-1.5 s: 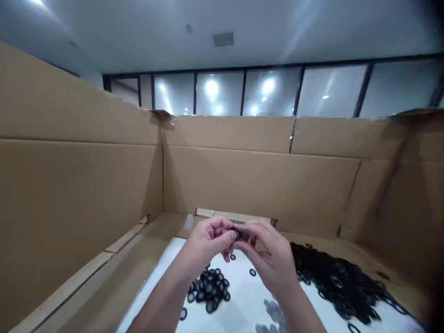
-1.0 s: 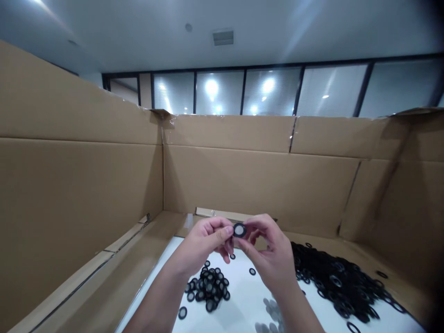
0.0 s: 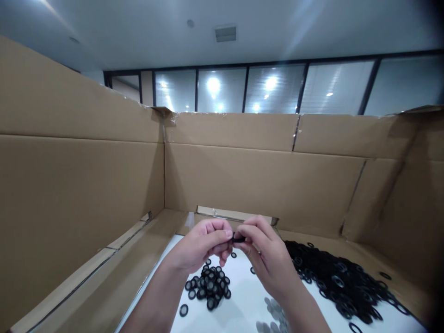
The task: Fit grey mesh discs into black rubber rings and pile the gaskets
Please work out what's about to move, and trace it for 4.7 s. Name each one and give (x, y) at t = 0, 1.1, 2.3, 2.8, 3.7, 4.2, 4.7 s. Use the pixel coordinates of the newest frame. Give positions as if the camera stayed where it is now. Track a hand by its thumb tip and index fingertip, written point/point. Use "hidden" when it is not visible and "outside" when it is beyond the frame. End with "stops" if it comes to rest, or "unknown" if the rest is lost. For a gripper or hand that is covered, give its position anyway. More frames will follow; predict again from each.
black rubber ring with grey mesh disc: (238, 239) (234, 233) (236, 231) (239, 225) (234, 220) (239, 224) (239, 226)
left hand: (236, 232)/(226, 242) (239, 231)/(232, 236) (240, 229)/(232, 237) (236, 226)/(239, 229) (234, 223)/(232, 214) (239, 227)/(237, 220) (241, 228)/(235, 224)
right hand: (240, 238)/(236, 240) (238, 238)/(234, 228) (237, 236)/(238, 228) (240, 230)/(239, 224) (241, 229)/(237, 219) (248, 225)/(245, 233) (245, 225)/(246, 244)

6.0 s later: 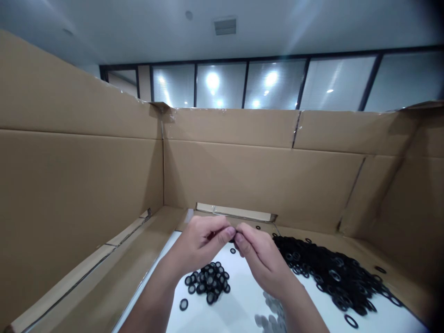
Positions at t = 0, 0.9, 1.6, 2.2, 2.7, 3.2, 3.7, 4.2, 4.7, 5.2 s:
black rubber ring with grey mesh disc: (234, 236) (238, 225) stops
left hand: (231, 228)/(221, 247) (237, 219)/(229, 238) (235, 218)/(227, 236) (231, 213)/(222, 233) (237, 223)/(233, 225) (240, 224)/(233, 229) (240, 222)/(231, 229) (236, 222)/(233, 225) stops
right hand: (238, 235)/(244, 254) (245, 224)/(240, 237) (244, 221)/(242, 238) (242, 222)/(239, 236) (237, 231)/(229, 218) (236, 229)/(234, 222) (236, 226)/(237, 222) (241, 223)/(239, 229) stops

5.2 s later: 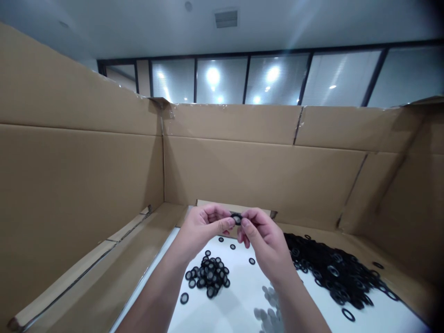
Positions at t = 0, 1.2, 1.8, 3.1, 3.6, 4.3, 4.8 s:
left hand: (237, 220)/(231, 219) (240, 217)/(233, 223) (241, 217)/(233, 223) (238, 220)/(232, 222) (238, 226)/(237, 227) (239, 220)/(238, 223) (242, 225)/(243, 229)
right hand: (244, 218)/(241, 224) (242, 220)/(239, 232) (245, 215)/(243, 230) (242, 218)/(240, 226) (238, 229)/(231, 221) (237, 228)/(231, 219) (236, 230)/(238, 222)

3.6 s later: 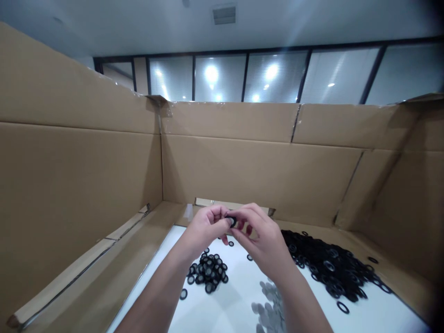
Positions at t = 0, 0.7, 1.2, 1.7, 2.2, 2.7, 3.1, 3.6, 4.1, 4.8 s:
left hand: (235, 222)/(234, 223) (236, 216)/(235, 219) (239, 222)/(239, 225) (232, 215)/(241, 217) (232, 210)/(235, 223) (230, 207)/(229, 226) (230, 210)/(228, 226) (230, 211)/(225, 227) (228, 210)/(224, 228) (233, 217)/(231, 223)
right hand: (235, 225)/(228, 217) (234, 224)/(228, 215) (233, 226)/(235, 218) (239, 221)/(240, 218) (237, 220)/(240, 217) (237, 222)/(234, 219) (237, 223)/(234, 225) (238, 223)/(235, 226) (234, 224)/(234, 221) (235, 224)/(231, 216)

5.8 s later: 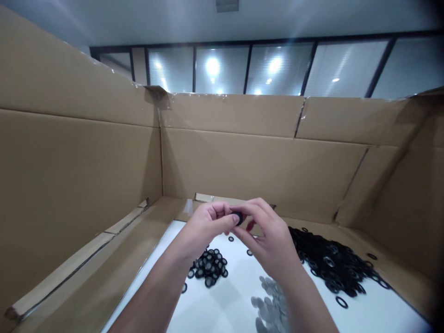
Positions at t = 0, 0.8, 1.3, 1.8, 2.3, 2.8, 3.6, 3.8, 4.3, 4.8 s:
black rubber ring with grey mesh disc: (237, 218) (236, 217) (233, 216) (234, 214) (238, 213) (236, 213) (237, 212) (237, 213) (241, 207) (244, 210)
left hand: (242, 216)/(236, 222) (239, 215)/(230, 220) (238, 215)/(228, 220) (238, 213)/(232, 217) (238, 215)/(237, 216) (233, 205)/(230, 220) (235, 205)/(232, 220) (234, 206)/(232, 222) (235, 205)/(235, 217) (237, 209)/(239, 221)
right hand: (234, 223)/(230, 213) (247, 214)/(247, 226) (243, 215)/(243, 226) (245, 215)/(244, 224) (246, 211)/(247, 222) (240, 216)/(243, 238) (243, 213)/(244, 235) (241, 215)/(245, 239) (248, 209)/(243, 216) (245, 211)/(244, 221)

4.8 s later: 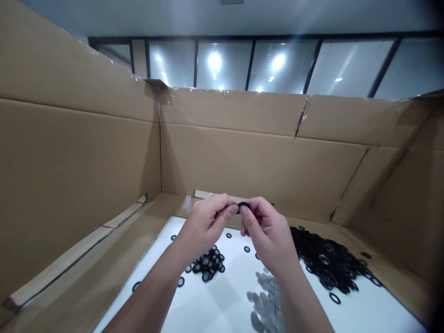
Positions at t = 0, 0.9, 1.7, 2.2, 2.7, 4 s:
black rubber ring with grey mesh disc: (243, 207) (244, 207) (241, 209) (234, 216) (234, 214) (239, 208)
left hand: (236, 206)/(238, 218) (235, 212)/(238, 217) (235, 211)/(234, 216) (237, 218)/(229, 222) (237, 215)/(233, 219) (235, 207)/(244, 202)
right hand: (244, 208)/(243, 218) (246, 208)/(242, 214) (246, 208)/(240, 216) (242, 216)/(243, 231) (242, 215)/(239, 228) (244, 215)/(236, 212)

